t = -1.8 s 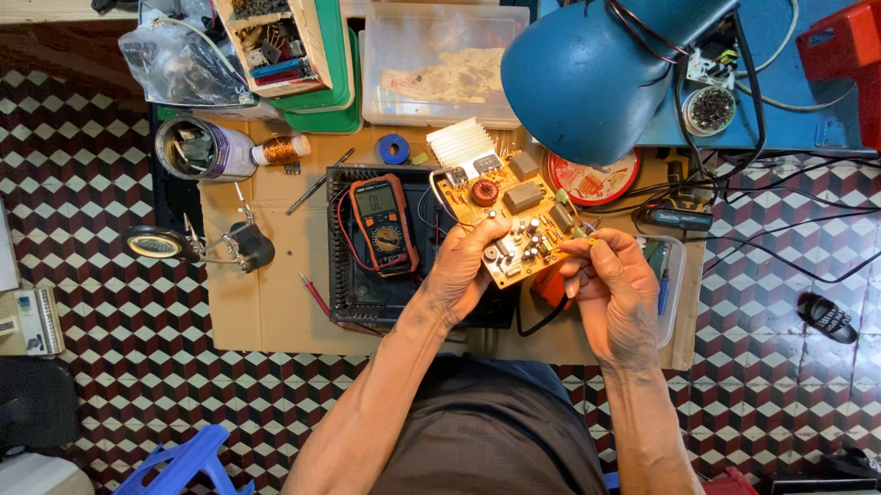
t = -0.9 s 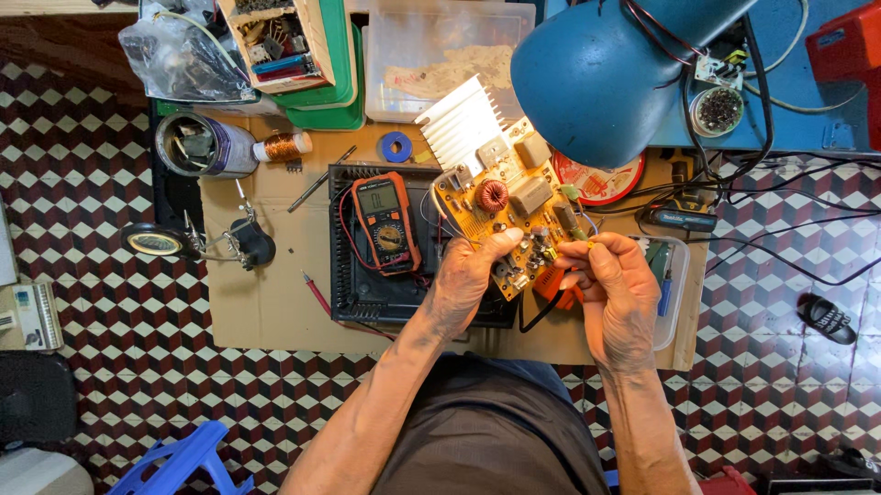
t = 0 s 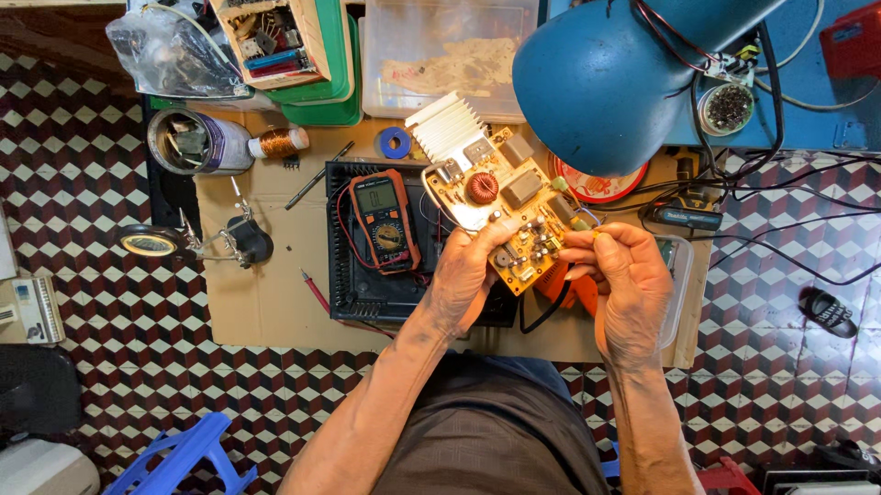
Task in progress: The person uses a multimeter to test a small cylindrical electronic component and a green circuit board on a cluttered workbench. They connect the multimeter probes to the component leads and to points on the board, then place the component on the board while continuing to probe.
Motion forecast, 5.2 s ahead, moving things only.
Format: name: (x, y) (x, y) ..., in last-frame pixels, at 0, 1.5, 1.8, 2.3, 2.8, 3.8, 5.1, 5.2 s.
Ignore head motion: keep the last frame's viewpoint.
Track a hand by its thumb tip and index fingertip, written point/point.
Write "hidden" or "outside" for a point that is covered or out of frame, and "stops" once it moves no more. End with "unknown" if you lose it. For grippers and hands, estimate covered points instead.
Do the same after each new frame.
circuit board with heatsink: (498, 197) (509, 228) (508, 227) (506, 226) (505, 225) (506, 219) (494, 252) (493, 253)
small yellowish electronic component: (596, 231) (591, 226) (586, 222) (582, 218) (579, 217) hidden hidden hidden
left hand: (508, 224)/(525, 212) (501, 222)/(523, 212) (500, 221)/(521, 213) (503, 222)/(521, 211) (501, 223)/(519, 213) (489, 205)/(521, 220) (488, 216)/(495, 198) (483, 221)/(491, 204)
right hand: (607, 239)/(600, 230) (599, 232)/(592, 221) (595, 230)/(589, 219) (593, 227)/(586, 216) (588, 225)/(581, 215) (576, 208)/(573, 200) (542, 293)/(542, 284) (557, 280)/(558, 271)

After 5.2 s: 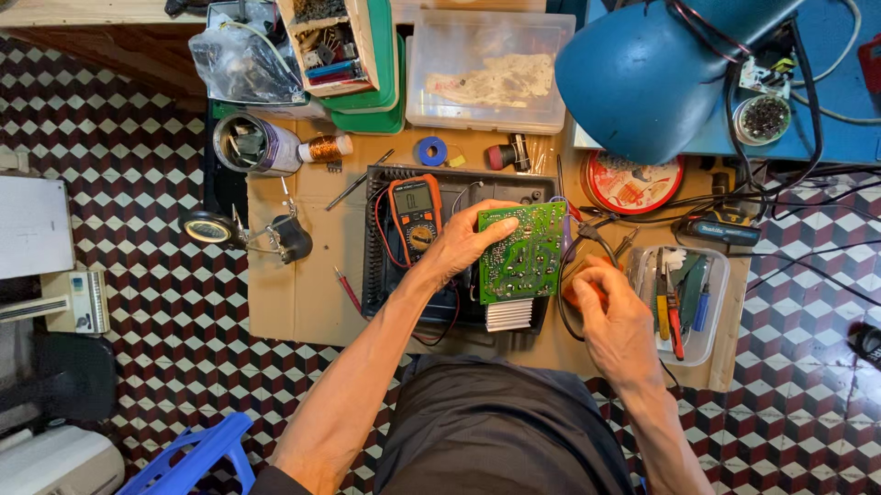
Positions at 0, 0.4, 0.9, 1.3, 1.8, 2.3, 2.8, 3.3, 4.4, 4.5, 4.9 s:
circuit board with heatsink: (520, 258) (518, 270) (504, 272) (488, 262) (488, 263) (486, 257) (494, 257) stops
left hand: (513, 224)/(521, 211) (510, 230)/(514, 215) (498, 235)/(501, 224) (478, 228)/(480, 219) (476, 228)/(479, 220) (461, 218)/(454, 203) (469, 91)/(453, 67) (446, 200)/(453, 190) (327, 266)/(334, 262) (330, 265)/(335, 261) (328, 253)/(336, 254)
right hand: (582, 282)/(583, 275) (596, 263)/(598, 258) (532, 159)/(535, 154) (488, 92)/(486, 88) (509, 107)/(508, 90) (484, 299)/(494, 278) (512, 313)/(527, 290) (518, 304)/(531, 283) (524, 313)/(540, 293) stops

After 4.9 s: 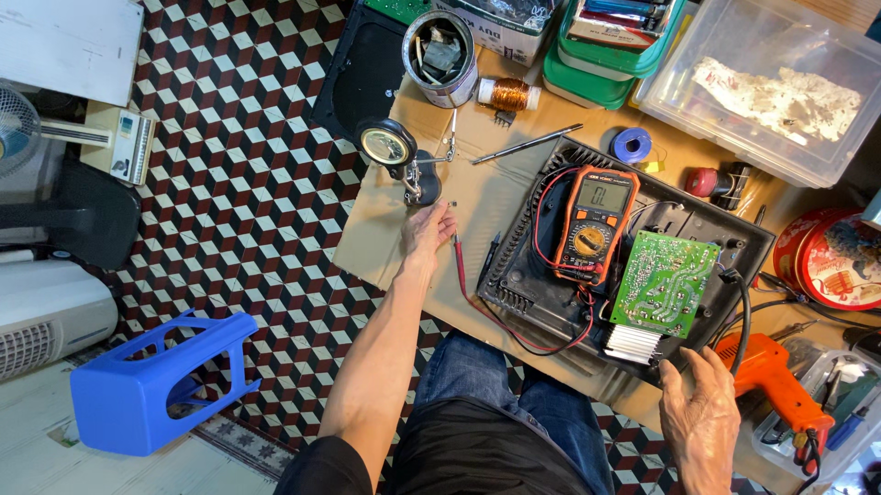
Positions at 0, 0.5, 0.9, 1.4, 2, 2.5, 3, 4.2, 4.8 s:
small dark cylindrical electronic component: hidden hidden hidden hidden (727, 291) (780, 294) (788, 292) (822, 306) (817, 305)
left hand: (443, 203)/(445, 207) (459, 195)/(464, 204) (451, 216)/(442, 204) (460, 202)/(455, 201) (701, 272)/(709, 279) (759, 273)/(773, 285) (766, 274)/(776, 288) (820, 306)/(817, 300) (818, 290)/(807, 302)
right hand: (667, 367)/(689, 353) (664, 365)/(686, 352) (663, 367)/(684, 353) (653, 364)/(673, 348) (760, 326)/(749, 304) (797, 316)/(790, 297) (815, 316)/(800, 295) (842, 322)/(821, 309) (835, 321)/(813, 309)

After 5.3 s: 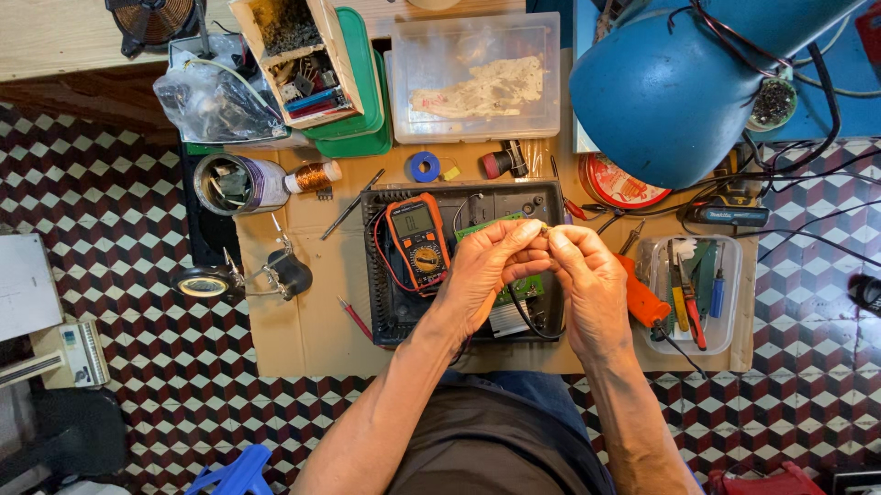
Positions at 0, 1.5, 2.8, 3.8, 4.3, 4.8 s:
small dark cylindrical electronic component: (545, 231) (566, 224) hidden (487, 234) hidden hidden
left hand: (526, 226)/(541, 230) (550, 234)/(563, 218) (599, 178)/(610, 165) (461, 232)/(473, 227) (384, 275)/(398, 271) (411, 266)/(423, 259)
right hand: (562, 237)/(550, 233) (570, 234)/(569, 223) (626, 181)/(624, 162) (502, 226)/(502, 219) (481, 113)/(480, 91) (503, 128)/(503, 127)

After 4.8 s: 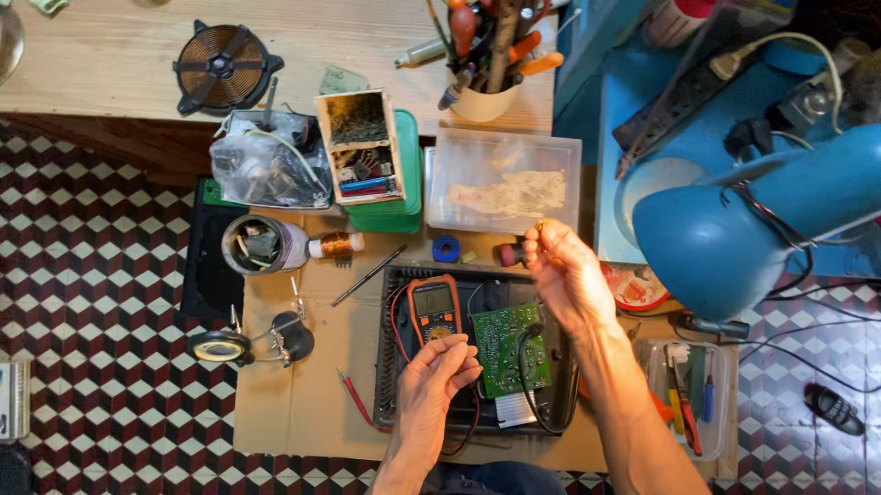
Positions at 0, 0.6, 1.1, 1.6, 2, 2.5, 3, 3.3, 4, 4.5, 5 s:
small yellowish electronic component: (540, 226) hidden hidden (624, 288) (612, 290) (608, 284) (614, 291) (620, 292) (621, 294) (614, 294) (609, 293)
small dark cylindrical electronic component: hidden hidden (573, 343) (569, 342) (565, 335) stops
left hand: (455, 348)/(462, 341) (532, 355)/(536, 347) (566, 349)/(568, 331) (568, 353)/(566, 327) (563, 348)/(564, 322) unknown
right hand: (550, 233)/(548, 231) (647, 283)/(642, 263) (665, 286)/(660, 272) (637, 295)/(627, 289) (626, 299)/(621, 289) (642, 303)/(616, 285) (632, 304)/(622, 287) (633, 306)/(628, 289) (633, 308)/(631, 289) (627, 306)/(624, 291) (622, 304)/(617, 291)

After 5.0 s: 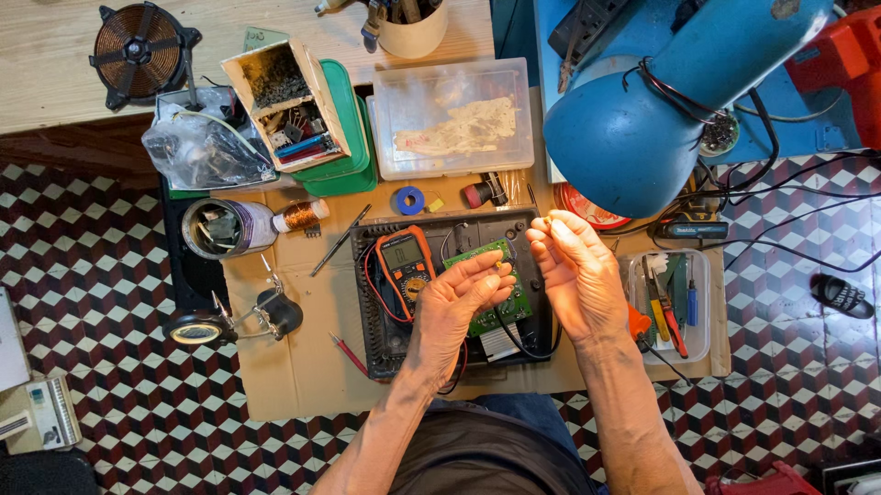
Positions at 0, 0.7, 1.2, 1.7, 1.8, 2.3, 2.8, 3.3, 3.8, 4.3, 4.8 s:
circuit board with heatsink: (496, 298) (496, 298) (496, 298) (496, 298) (496, 298) (496, 298) (489, 287) (490, 284) (518, 311) (601, 329) (631, 306)
small yellowish electronic component: (548, 220) (530, 221) hidden hidden hidden hidden hidden hidden hidden hidden hidden
small dark cylindrical electronic component: (498, 268) (491, 265) (482, 267) hidden hidden hidden hidden hidden hidden (594, 314) (646, 309)
left hand: (493, 279)/(499, 256) (481, 273)/(491, 256) (475, 277)/(472, 247) (400, 320)/(405, 303) (374, 331)/(377, 318) (396, 321)/(403, 307) (410, 320)/(416, 306) (401, 324)/(409, 303) (439, 310)/(451, 294) (579, 326)/(584, 307) (636, 326)/(633, 307)
right hand: (561, 229)/(557, 216) (541, 226)/(533, 216) (510, 202)/(505, 197) (486, 140)/(486, 138) (486, 139)/(487, 137) (486, 171)/(493, 173) (466, 295)/(512, 246) (458, 298)/(501, 245) (489, 345)/(567, 272) (566, 382)/(659, 300) (601, 363)/(675, 275)

